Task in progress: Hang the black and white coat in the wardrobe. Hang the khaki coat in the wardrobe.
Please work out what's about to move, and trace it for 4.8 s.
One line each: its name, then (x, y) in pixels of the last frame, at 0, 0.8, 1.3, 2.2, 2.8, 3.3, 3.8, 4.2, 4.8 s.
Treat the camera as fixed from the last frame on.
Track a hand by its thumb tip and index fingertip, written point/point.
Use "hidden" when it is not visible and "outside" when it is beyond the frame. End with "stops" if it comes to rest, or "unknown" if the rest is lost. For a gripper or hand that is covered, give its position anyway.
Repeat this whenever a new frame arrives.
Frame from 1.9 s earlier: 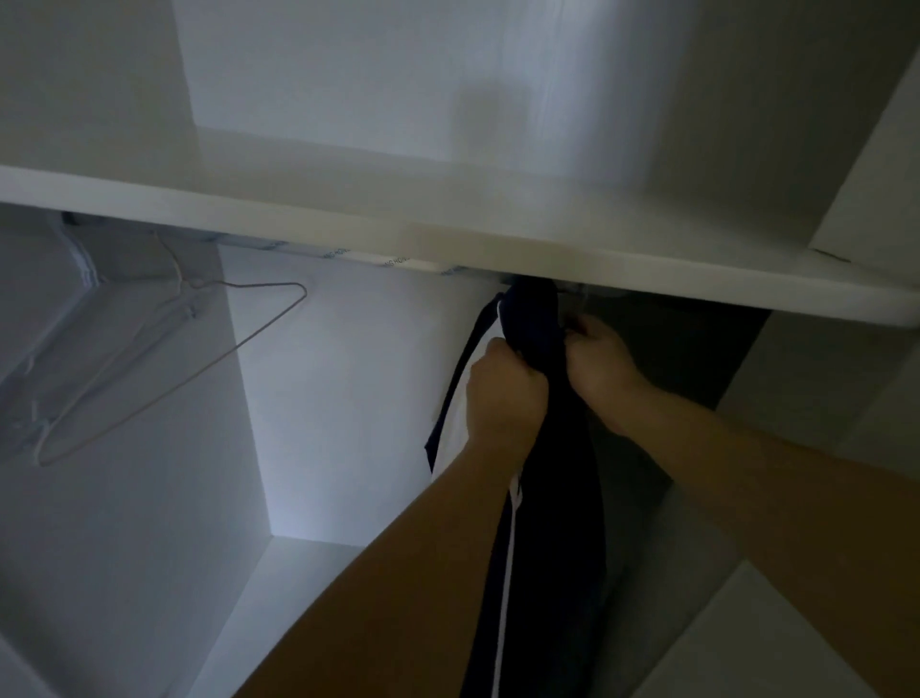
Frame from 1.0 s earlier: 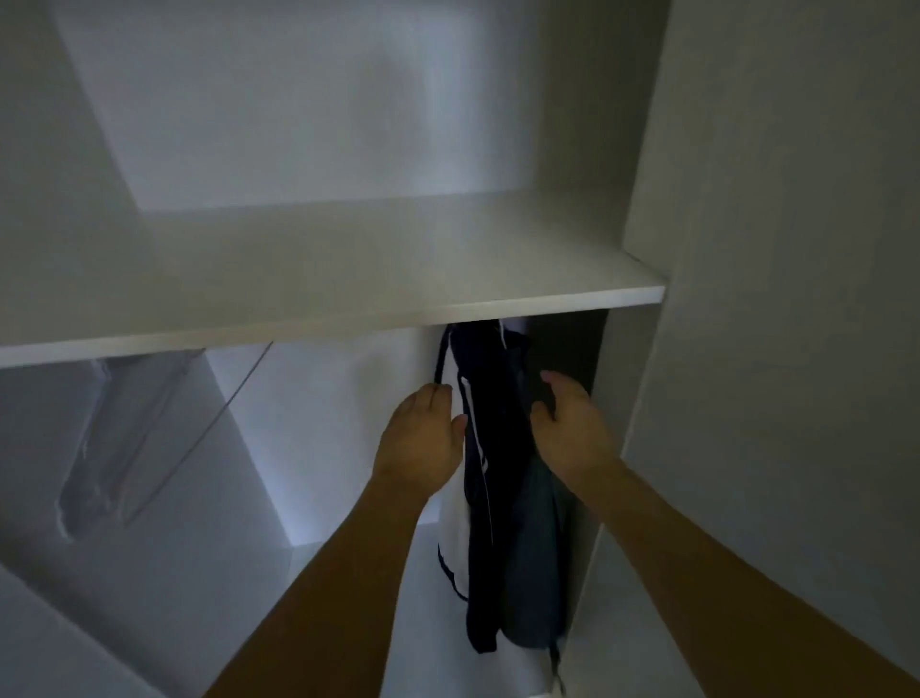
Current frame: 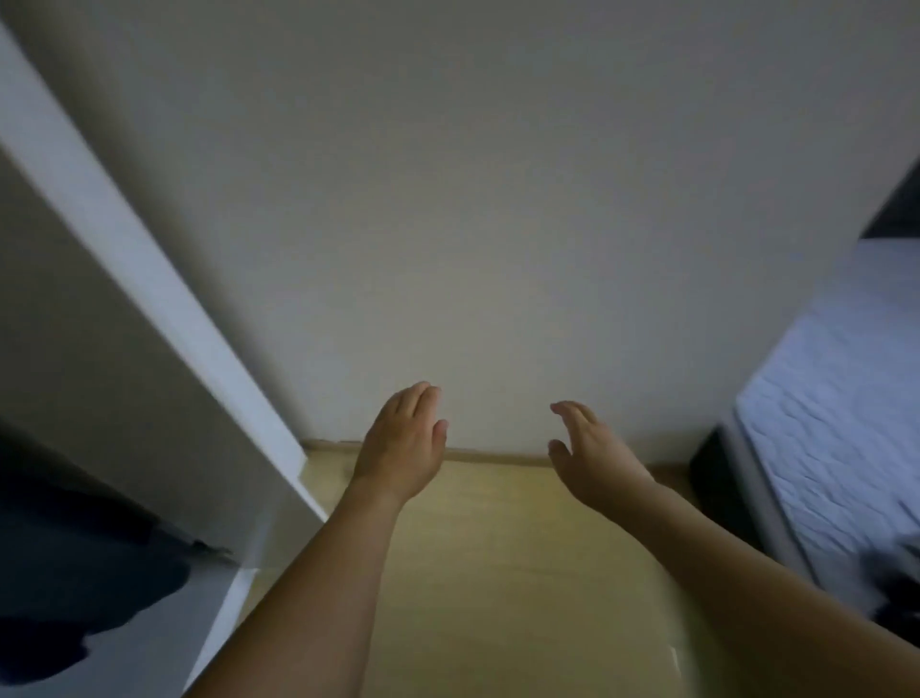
left hand: (440, 418)/(433, 390) outside outside outside outside outside unknown
right hand: (551, 436)/(553, 400) outside outside outside outside outside outside unknown

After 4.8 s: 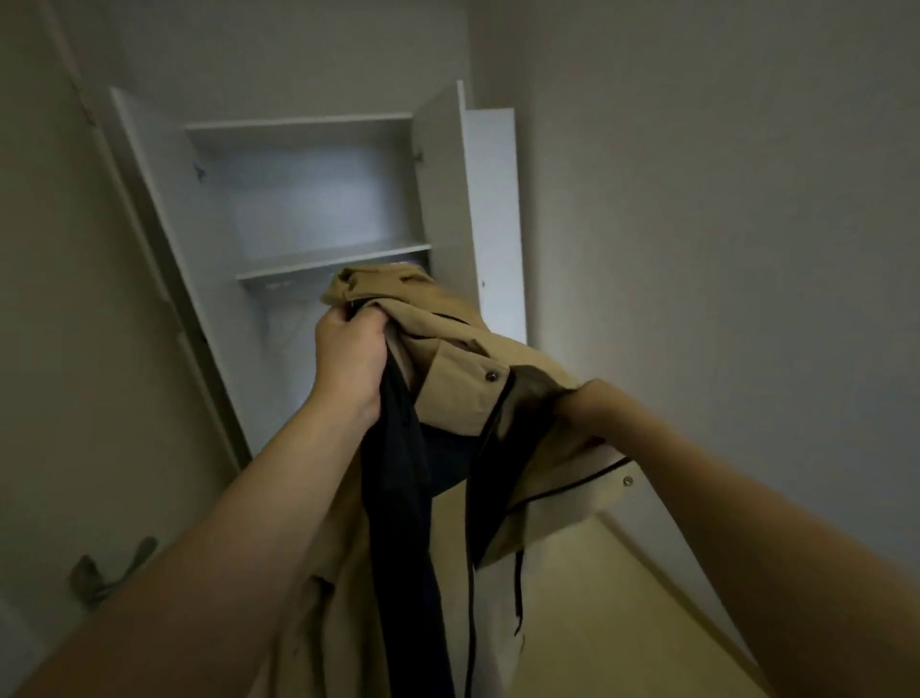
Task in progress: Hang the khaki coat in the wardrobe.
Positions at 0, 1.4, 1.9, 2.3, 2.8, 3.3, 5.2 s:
khaki coat with black sleeves: (438, 482) (356, 340) (350, 338) (351, 345) (353, 353) (369, 353) (393, 312)
pink wire hanger: hidden (293, 315) (293, 315) (297, 315) (303, 316) (316, 295) (339, 252)
left hand: (387, 308)/(393, 290) (321, 324)/(319, 328) (288, 310)/(277, 309) unknown
right hand: (550, 400)/(565, 418) (349, 262)/(348, 264) (345, 279)/(342, 278) unknown

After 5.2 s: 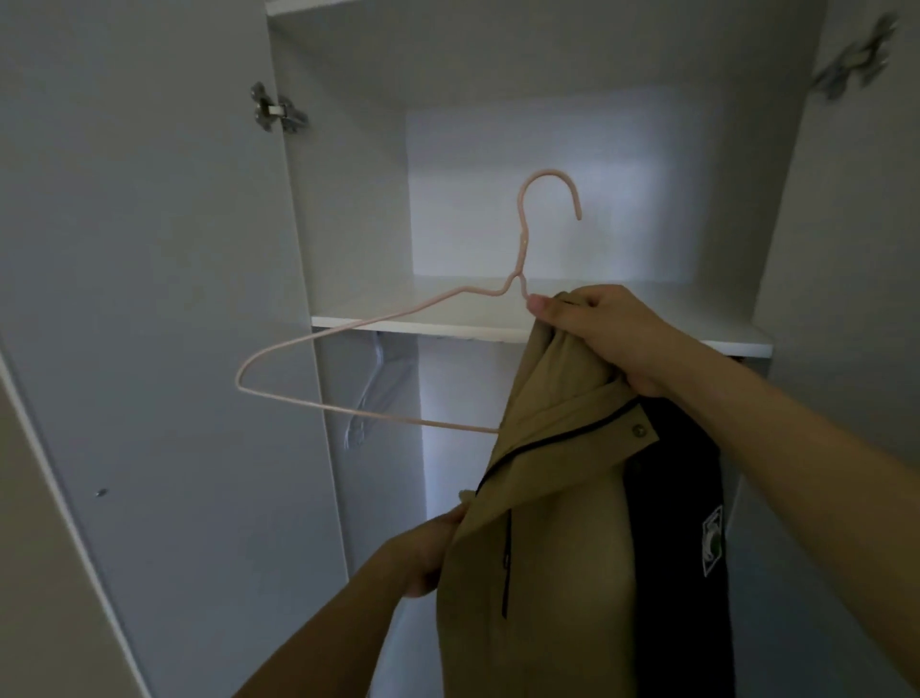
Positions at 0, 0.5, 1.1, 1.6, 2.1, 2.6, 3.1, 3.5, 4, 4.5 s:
khaki coat with black sleeves: (582, 518) (558, 518) (517, 489) (486, 480) (477, 490) (525, 504) (560, 485) (540, 518) (509, 541) (530, 536)
pink wire hanger: (467, 338) (552, 369) (512, 280) (490, 245) (509, 258) (534, 249) (573, 253) (561, 275) (511, 301) (610, 319)
left hand: (489, 525)/(503, 537) (405, 389)/(403, 414) (429, 289)/(426, 307) (435, 217)/(429, 268) (426, 234)/(420, 245) (480, 438)/(488, 426) (488, 344)/(497, 376) (540, 529)/(532, 493) (418, 600)/(413, 583) (398, 472)/(408, 497)
right hand: (525, 295)/(543, 329) (610, 326)/(594, 347) (535, 284)/(532, 325) (460, 333)/(500, 291) (475, 333)/(479, 342) (530, 319)/(519, 277) (521, 312)/(531, 317) (523, 332)/(527, 327) (476, 359)/(484, 361) (577, 365)/(602, 330)

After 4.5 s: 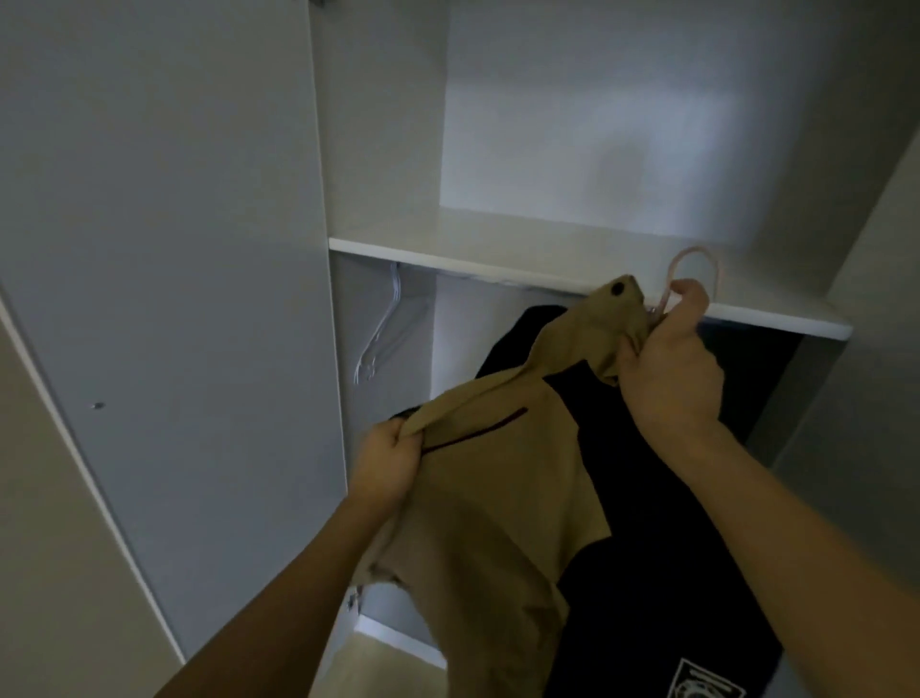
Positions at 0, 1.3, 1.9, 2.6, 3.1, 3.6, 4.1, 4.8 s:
khaki coat with black sleeves: (553, 504) (549, 489) (510, 486) (507, 494) (512, 506) (499, 506) (493, 511) (499, 515)
pink wire hanger: (673, 276) (679, 280) (614, 313) (590, 317) (592, 326) (574, 328) (575, 328) (576, 342)
left hand: (414, 419)/(423, 447) (414, 429)/(426, 439) (472, 363)/(498, 359) (369, 359)/(372, 342) (398, 357)/(401, 339) (382, 390)/(403, 382) (383, 330)/(348, 328) (408, 349)/(442, 382)
right hand: (632, 326)/(669, 288) (597, 335)/(605, 354) (544, 393)/(545, 348) (556, 360)/(559, 384) (554, 364)/(558, 392) (541, 376)/(548, 397) (540, 377)/(557, 388) (539, 384)/(526, 398)

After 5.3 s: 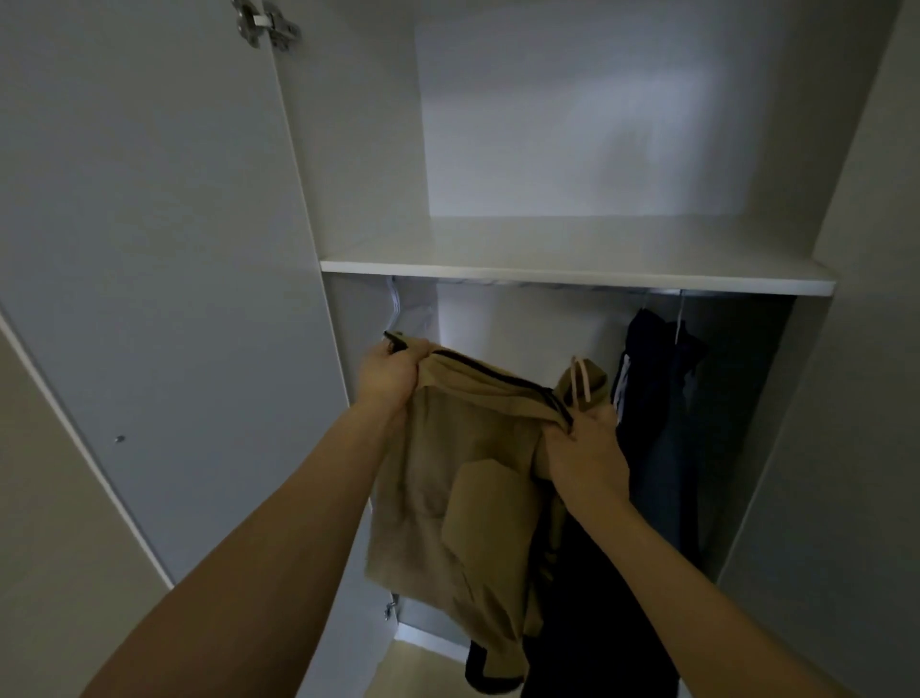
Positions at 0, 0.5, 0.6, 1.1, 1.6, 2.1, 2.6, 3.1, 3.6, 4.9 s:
khaki coat with black sleeves: (510, 525) (491, 558) (498, 558) (512, 556) (508, 591) (505, 623) (526, 652) (545, 687) outside outside
pink wire hanger: (579, 379) (600, 378) (577, 377) (540, 386) (536, 401) (542, 425) (554, 445) (575, 468) (571, 484) (597, 503)
left hand: (429, 343)/(429, 346) (465, 392)/(478, 395) (501, 407)/(509, 412) (473, 383)/(476, 398) (490, 432)/(499, 434) (497, 460)/(493, 456) (524, 495)/(518, 488) (490, 516)/(524, 519) (515, 550)/(518, 528) (565, 572)/(548, 561)
right hand: (551, 417)/(549, 422) (543, 427)/(547, 391) (522, 434)/(522, 396) (502, 418)/(502, 431) (486, 468)/(492, 441) (515, 461)/(504, 461) (532, 487)/(517, 481) (567, 503)/(558, 517) (545, 548)/(542, 566) (568, 556)/(577, 587)

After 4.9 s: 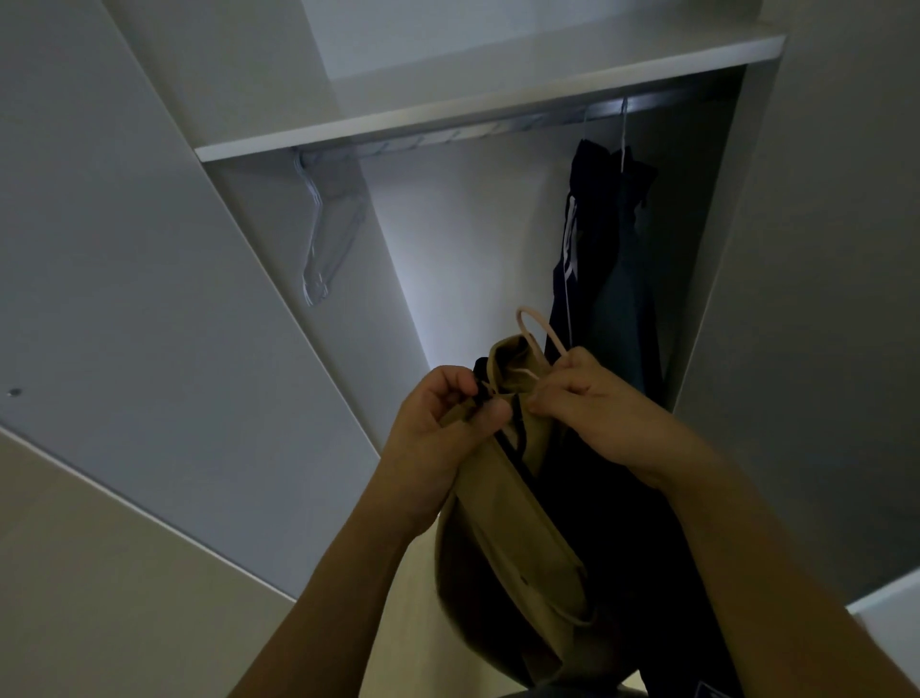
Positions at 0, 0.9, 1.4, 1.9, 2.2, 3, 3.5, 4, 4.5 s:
khaki coat with black sleeves: (561, 540) (552, 540) (545, 530) (545, 526) (545, 512) (537, 480) (531, 460) (524, 478) (533, 477)
pink wire hanger: (538, 334) (520, 343) (517, 335) (517, 332) (526, 322) (537, 271) (563, 238) (533, 300) (545, 271)
left hand: (509, 403)/(491, 398) (492, 401)/(494, 406) (489, 391)/(493, 396) (488, 388)/(493, 395) (491, 386)/(494, 398) (493, 472)/(506, 466) (480, 361)/(478, 380) (471, 320)/(480, 340) (453, 318)/(464, 339)
right hand: (517, 392)/(528, 417) (502, 416)/(509, 441) (502, 405)/(510, 432) (499, 397)/(505, 422) (506, 385)/(511, 410) (510, 313)/(502, 316) (508, 291)/(505, 306) (486, 375)/(502, 376) (505, 344)/(510, 354)

